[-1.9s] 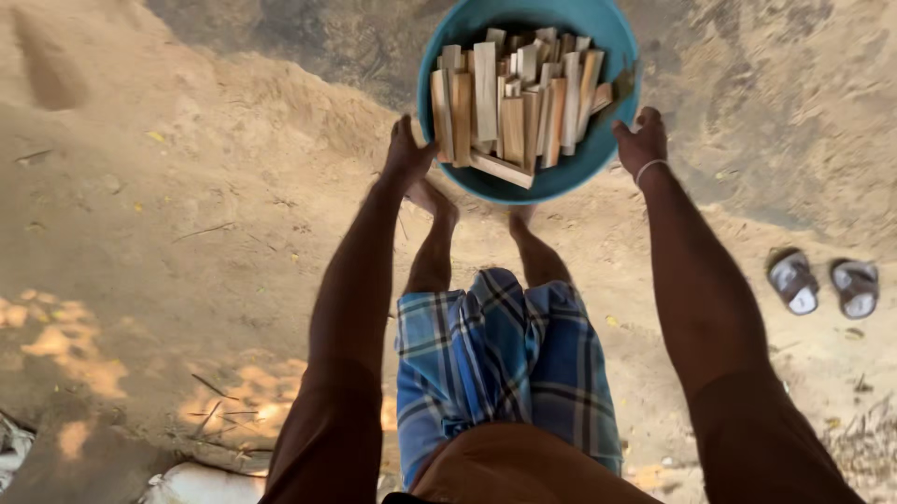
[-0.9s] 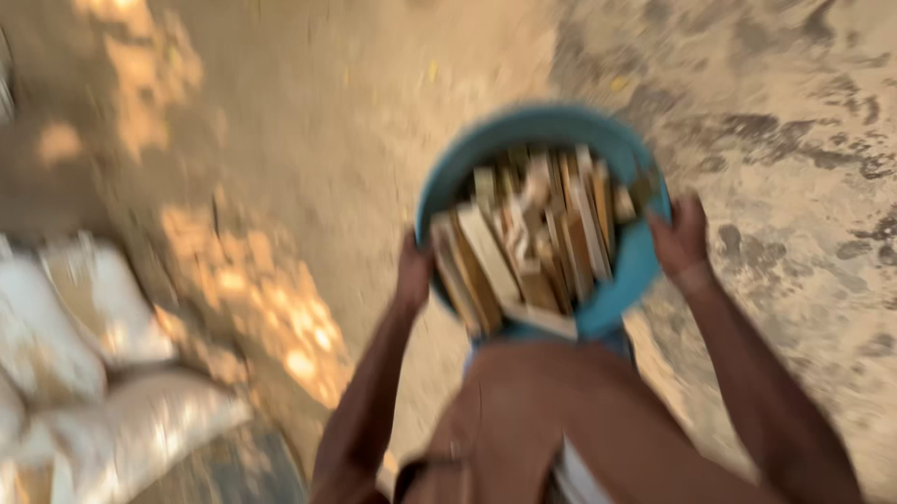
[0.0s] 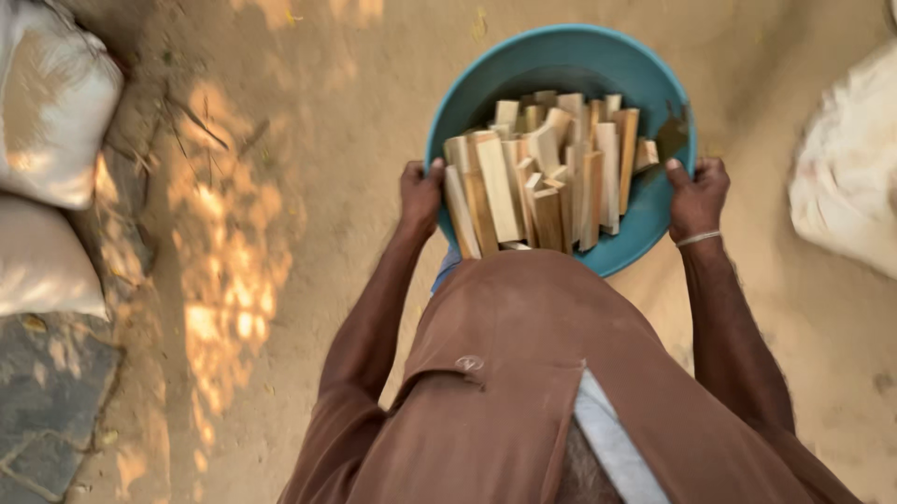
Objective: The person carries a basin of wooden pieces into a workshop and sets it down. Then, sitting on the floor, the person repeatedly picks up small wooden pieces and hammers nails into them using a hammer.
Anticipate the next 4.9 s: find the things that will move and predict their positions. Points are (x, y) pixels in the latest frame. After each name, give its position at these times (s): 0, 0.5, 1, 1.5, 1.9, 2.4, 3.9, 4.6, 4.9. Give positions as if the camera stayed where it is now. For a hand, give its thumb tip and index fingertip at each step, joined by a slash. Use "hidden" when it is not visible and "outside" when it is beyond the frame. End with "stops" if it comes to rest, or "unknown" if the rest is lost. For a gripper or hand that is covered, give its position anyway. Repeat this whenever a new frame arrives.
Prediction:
teal plastic basin: (561, 151) outside outside outside outside outside outside hidden hidden
bunch of wooden slats: (540, 175) outside outside outside outside outside outside hidden hidden
left hand: (442, 155)/(436, 170) outside outside outside outside outside outside outside unknown
right hand: (665, 154)/(687, 169) outside outside outside outside outside outside unknown

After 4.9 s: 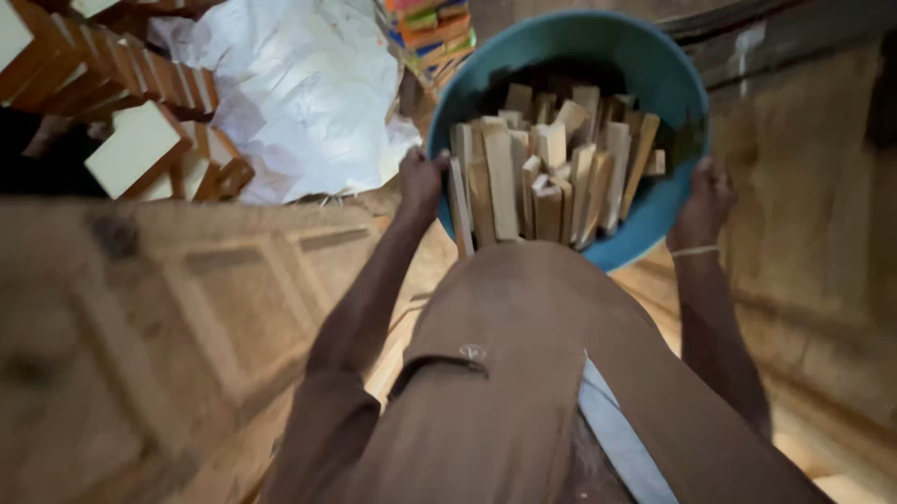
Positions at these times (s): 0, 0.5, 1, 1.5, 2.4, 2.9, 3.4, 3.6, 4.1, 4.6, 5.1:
teal plastic basin: (569, 143) outside outside outside outside outside outside outside outside outside outside
bunch of wooden slats: (549, 168) outside outside outside outside outside outside outside outside outside outside
left hand: (448, 150)/(436, 157) outside outside outside outside outside outside outside outside outside outside
right hand: (707, 156)/(696, 171) outside outside outside outside outside outside outside outside outside outside

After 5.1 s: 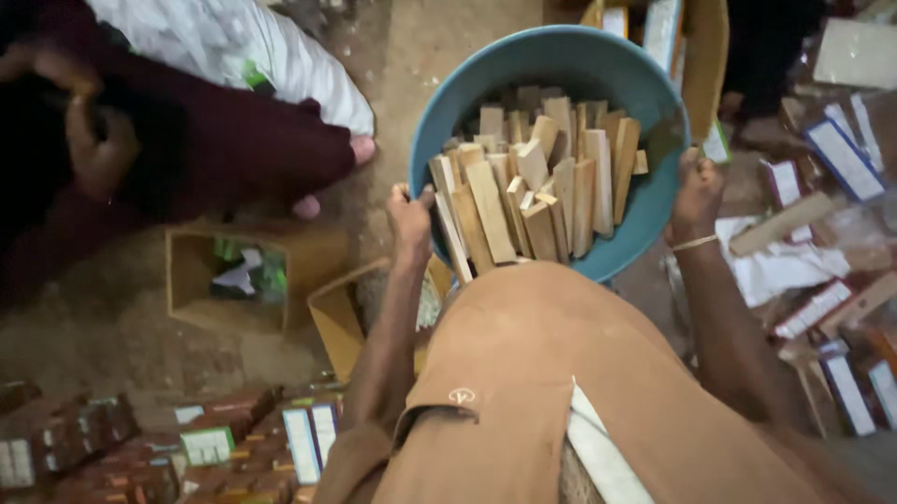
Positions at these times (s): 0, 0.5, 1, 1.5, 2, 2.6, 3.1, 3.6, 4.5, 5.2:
teal plastic basin: (551, 157) outside outside outside outside outside outside outside outside hidden
bunch of wooden slats: (535, 182) outside outside outside outside outside outside outside outside hidden
left hand: (431, 190)/(423, 195) outside outside outside outside outside outside outside outside outside
right hand: (697, 150)/(683, 170) outside outside outside outside outside outside outside unknown

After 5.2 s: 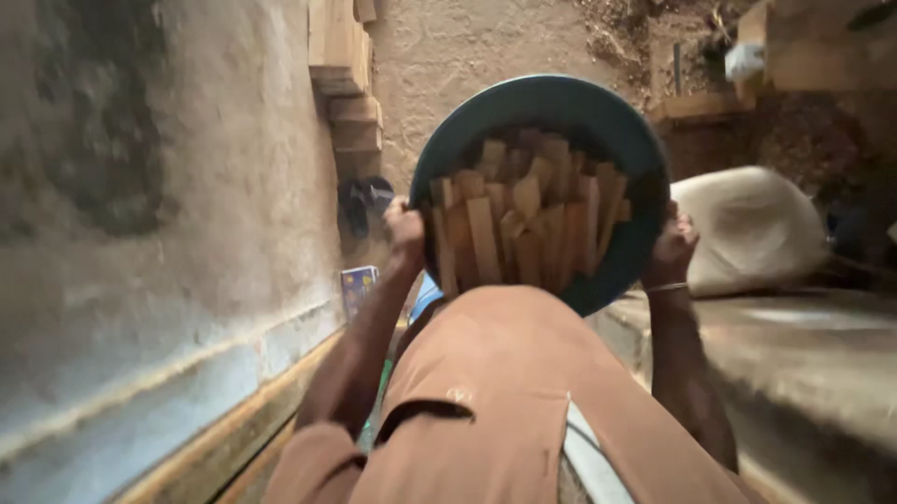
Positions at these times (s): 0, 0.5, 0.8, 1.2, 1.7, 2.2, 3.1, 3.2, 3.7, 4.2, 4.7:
teal plastic basin: (540, 196) outside outside outside outside outside outside outside outside outside outside
bunch of wooden slats: (526, 213) outside outside outside outside outside outside outside outside outside outside
left hand: (414, 214)/(417, 207) outside outside outside outside outside outside outside outside outside outside
right hand: (647, 205)/(659, 194) outside outside outside outside outside outside outside outside outside outside

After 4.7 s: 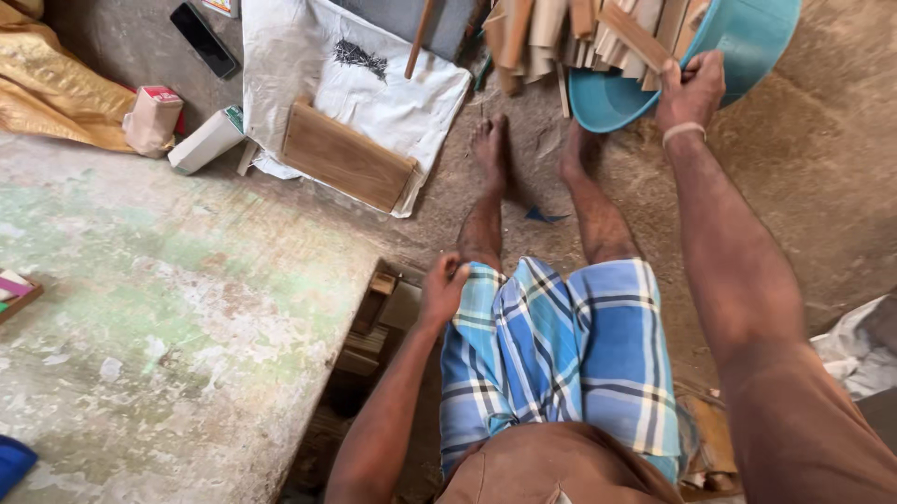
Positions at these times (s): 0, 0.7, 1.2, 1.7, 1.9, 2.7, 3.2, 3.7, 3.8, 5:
teal plastic basin: (687, 42) outside outside outside outside outside outside outside outside hidden
bunch of wooden slats: (589, 35) outside stops
left hand: (476, 254)/(466, 240) (523, 267)/(515, 244) (388, 356)/(382, 346) (210, 361)/(247, 336) (123, 447)/(176, 430) (32, 193)/(54, 163) (3, 177)/(30, 163) outside/(9, 224) outside/(9, 236) outside
right hand: (667, 29)/(695, 39) (742, 412)/(733, 376) (670, 378)/(678, 382) (435, 335)/(447, 320) (398, 429)/(402, 404) outside/(29, 200) outside (114, 301)/(131, 245) (98, 319)/(107, 261) outside

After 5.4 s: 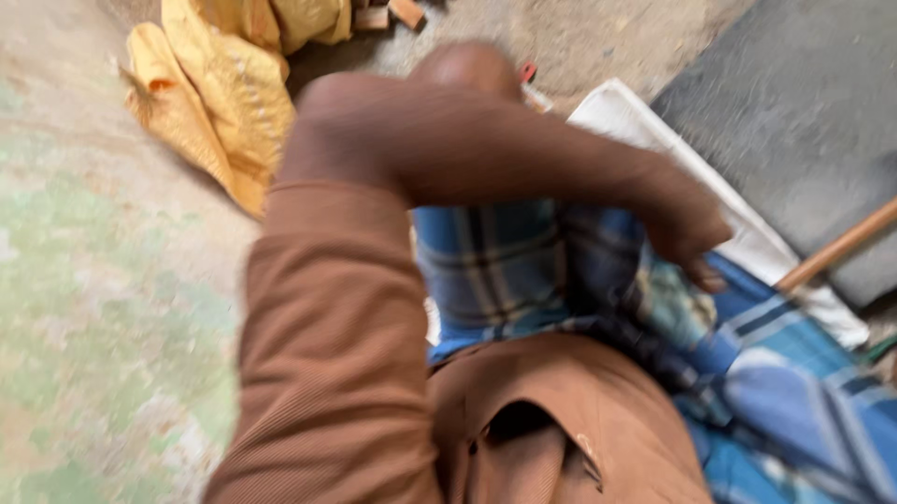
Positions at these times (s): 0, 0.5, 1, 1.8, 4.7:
wooden-handled hammer: (845, 242) (845, 242) (845, 242) (845, 242) (810, 229)
left hand: (703, 293)/(682, 246) (808, 353)/(824, 349) (690, 305)/(695, 296) (723, 170)/(718, 173) unknown
right hand: (796, 229)/(826, 177) (712, 236)/(725, 197) (763, 323)/(761, 292) (647, 320)/(648, 302) (765, 249)/(789, 243)

